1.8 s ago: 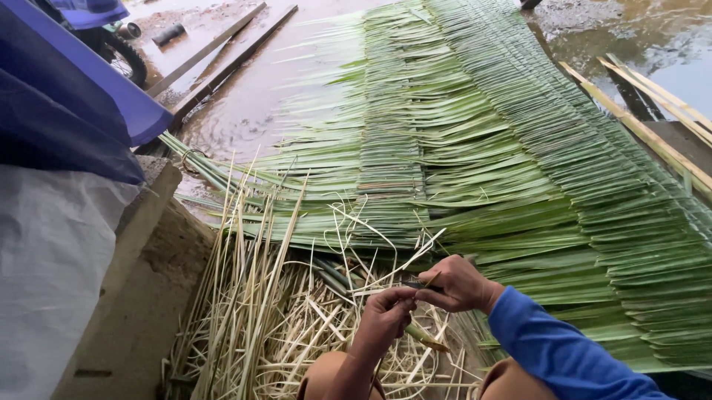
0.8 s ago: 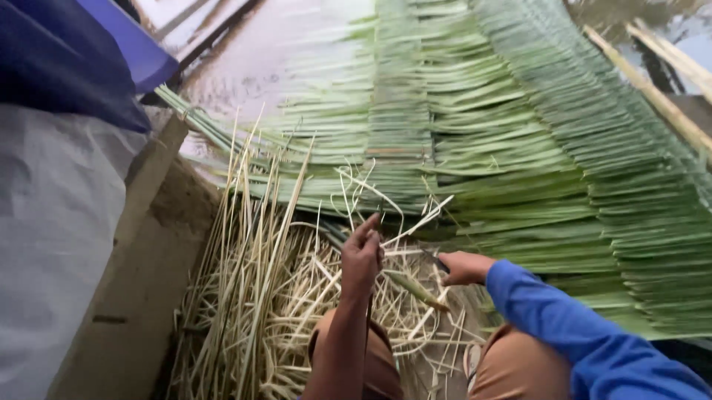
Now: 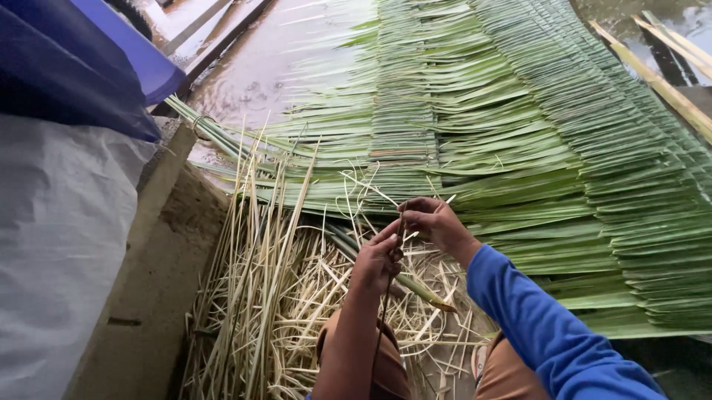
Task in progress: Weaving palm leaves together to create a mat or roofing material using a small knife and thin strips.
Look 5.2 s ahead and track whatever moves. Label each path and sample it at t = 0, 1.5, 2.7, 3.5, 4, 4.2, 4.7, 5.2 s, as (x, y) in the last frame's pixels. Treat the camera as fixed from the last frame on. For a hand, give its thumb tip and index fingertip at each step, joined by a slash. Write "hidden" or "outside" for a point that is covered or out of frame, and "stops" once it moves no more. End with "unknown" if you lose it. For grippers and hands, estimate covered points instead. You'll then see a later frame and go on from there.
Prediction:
long thin palm strip: (397, 239) (403, 221) (395, 235) (407, 229) (405, 227) (404, 229) (400, 241) (410, 222)
left hand: (395, 237)/(397, 221) (396, 195)/(396, 220) (373, 196)/(382, 219) (401, 198)/(405, 220) (387, 189)/(401, 215) (385, 191)/(399, 213) (362, 190)/(379, 209) (392, 189)/(406, 209)
right hand: (406, 214)/(403, 204) (410, 222)/(414, 217) (394, 246)/(396, 240) (407, 232)/(412, 228) (402, 238)/(405, 231) (402, 234)/(405, 231) (398, 250)/(402, 247) (408, 227)/(412, 225)

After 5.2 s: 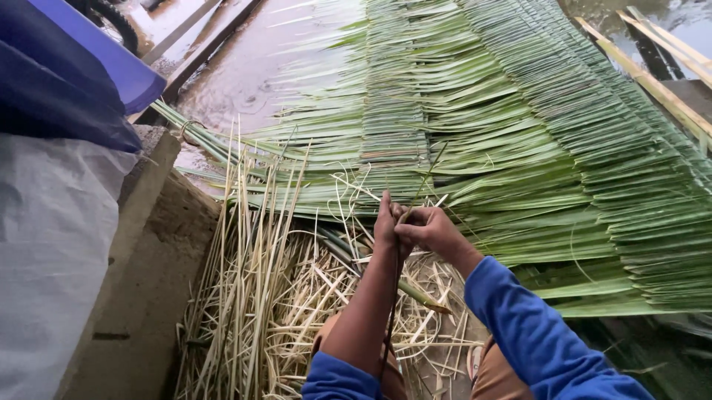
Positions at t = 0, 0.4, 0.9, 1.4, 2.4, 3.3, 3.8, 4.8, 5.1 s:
long thin palm strip: (399, 226) (392, 232) (390, 237) (398, 229) (398, 234) (389, 229) (385, 246) (389, 242) (387, 252)
left hand: (381, 192)/(395, 212) (364, 196)/(378, 215) (371, 186)/(387, 212) (374, 195)/(389, 216) (384, 200)/(394, 218) (379, 195)/(387, 221) (357, 199)/(372, 219) (370, 198)/(382, 224) (357, 204)/(371, 226)
right hand: (396, 231)/(401, 228) (388, 242)/(392, 239) (386, 250)/(391, 243) (393, 237)/(398, 234) (394, 245)/(399, 241) (385, 237)/(390, 234) (379, 256)/(384, 251) (383, 253)/(388, 247) (381, 264)/(386, 258)

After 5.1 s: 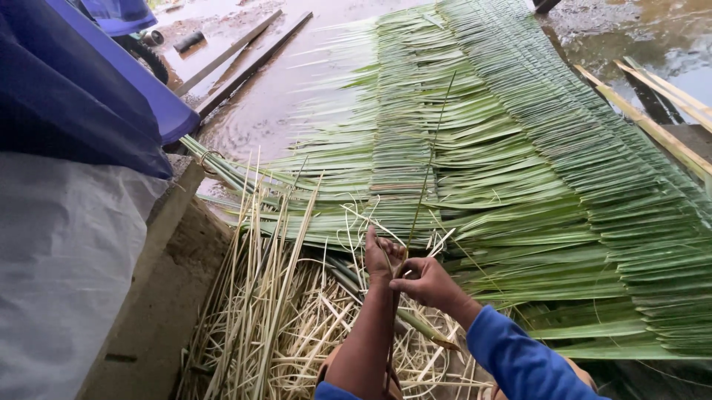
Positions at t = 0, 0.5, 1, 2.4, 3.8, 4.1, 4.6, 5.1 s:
long thin palm strip: (397, 273) (411, 255) (401, 267) (400, 271) (402, 271) (416, 255) (409, 259) (406, 263)
left hand: (368, 226)/(381, 248) (385, 218)/(396, 243) (376, 227)/(389, 249) (365, 226)/(380, 244) (368, 221)/(381, 242) (382, 222)/(396, 244) (380, 232)/(396, 252) (371, 229)/(386, 249)
right hand: (392, 285)/(397, 279) (407, 266)/(414, 263) (398, 279)/(401, 274) (394, 287)/(398, 283) (394, 287)/(399, 282) (413, 265)/(418, 261) (403, 270)/(406, 269) (403, 273)/(406, 269)

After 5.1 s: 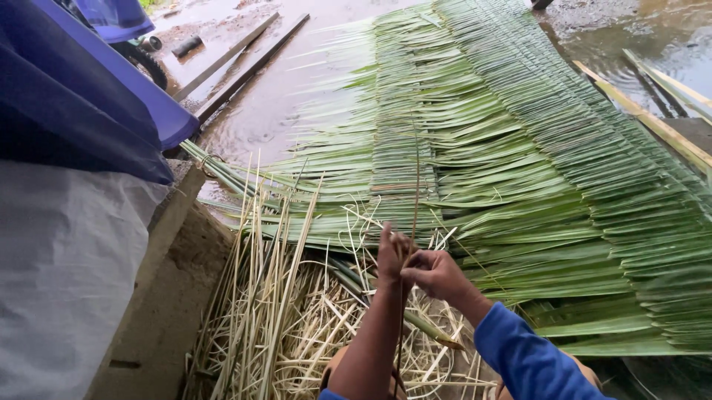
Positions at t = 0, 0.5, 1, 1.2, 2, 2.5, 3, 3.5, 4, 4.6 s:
left hand: (369, 229)/(384, 249) (384, 234)/(397, 255) (362, 231)/(378, 248) (378, 225)/(394, 248) (373, 234)/(389, 250) (389, 226)/(401, 251) (384, 232)/(398, 257) (372, 224)/(387, 246) (395, 229)/(408, 248) (370, 229)/(386, 247)
right hand: (402, 273)/(405, 269) (406, 269)/(408, 265) (398, 287)/(402, 282) (404, 275)/(407, 271) (405, 279)/(407, 274) (418, 268)/(422, 264) (406, 276)/(409, 271) (400, 286)/(406, 282) (412, 264)/(417, 261) (403, 283)/(409, 281)

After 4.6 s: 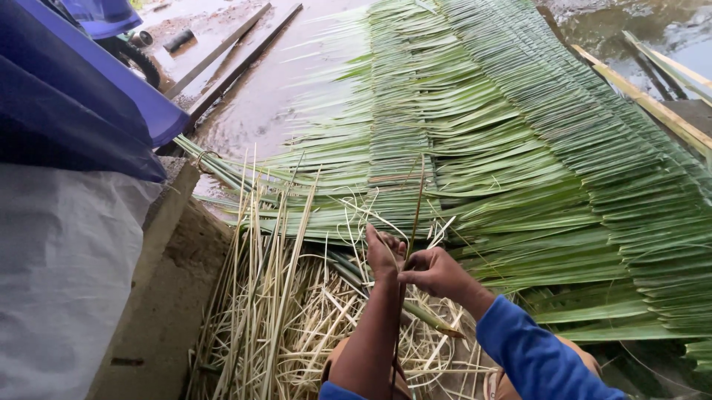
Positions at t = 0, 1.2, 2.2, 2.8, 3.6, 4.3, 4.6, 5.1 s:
long thin palm strip: (404, 267) (407, 262) (411, 254) (402, 272) (410, 253) (400, 267) (412, 246) (407, 255)
left hand: (365, 224)/(382, 242) (387, 229)/(394, 241) (390, 227)/(404, 244) (366, 225)/(381, 239) (390, 223)/(405, 244) (375, 218)/(389, 238) (398, 225)/(412, 238) (387, 228)/(399, 240)
right hand: (399, 277)/(405, 275) (404, 273)/(407, 267) (408, 260)/(413, 254) (394, 285)/(401, 277) (407, 264)/(411, 256) (395, 280)/(400, 275) (410, 252)/(414, 248) (405, 261)/(409, 258)

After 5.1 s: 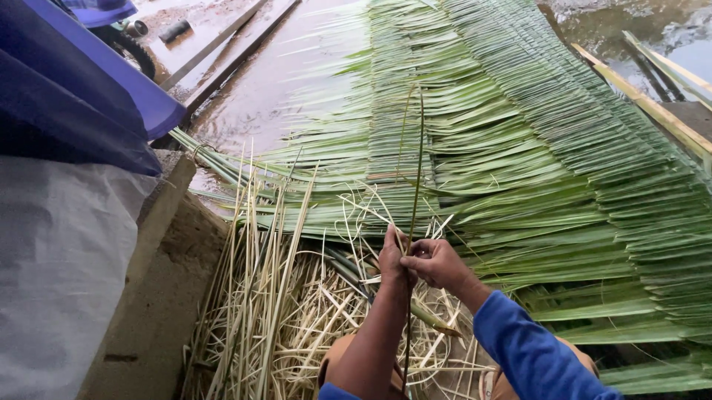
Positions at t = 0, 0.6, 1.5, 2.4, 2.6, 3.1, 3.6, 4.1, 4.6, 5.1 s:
long thin palm strip: (407, 253) (406, 260) (409, 248) (413, 249) (409, 250) (398, 269) (405, 252) (401, 267) (410, 251) (399, 270)
left hand: (387, 226)/(399, 239) (384, 218)/(395, 237) (390, 222)/(400, 236) (381, 216)/(395, 236) (378, 219)/(393, 240) (354, 224)/(373, 243) (387, 219)/(399, 242) (367, 221)/(382, 241) (373, 224)/(388, 245) (358, 224)/(376, 241)
right hand: (406, 260)/(410, 256) (403, 265)/(408, 262) (406, 254)/(409, 251) (409, 258)/(416, 256) (406, 257)/(410, 256) (395, 281)/(398, 278) (404, 261)/(407, 257) (397, 278)/(400, 273) (405, 258)/(408, 256) (395, 279)/(398, 275)

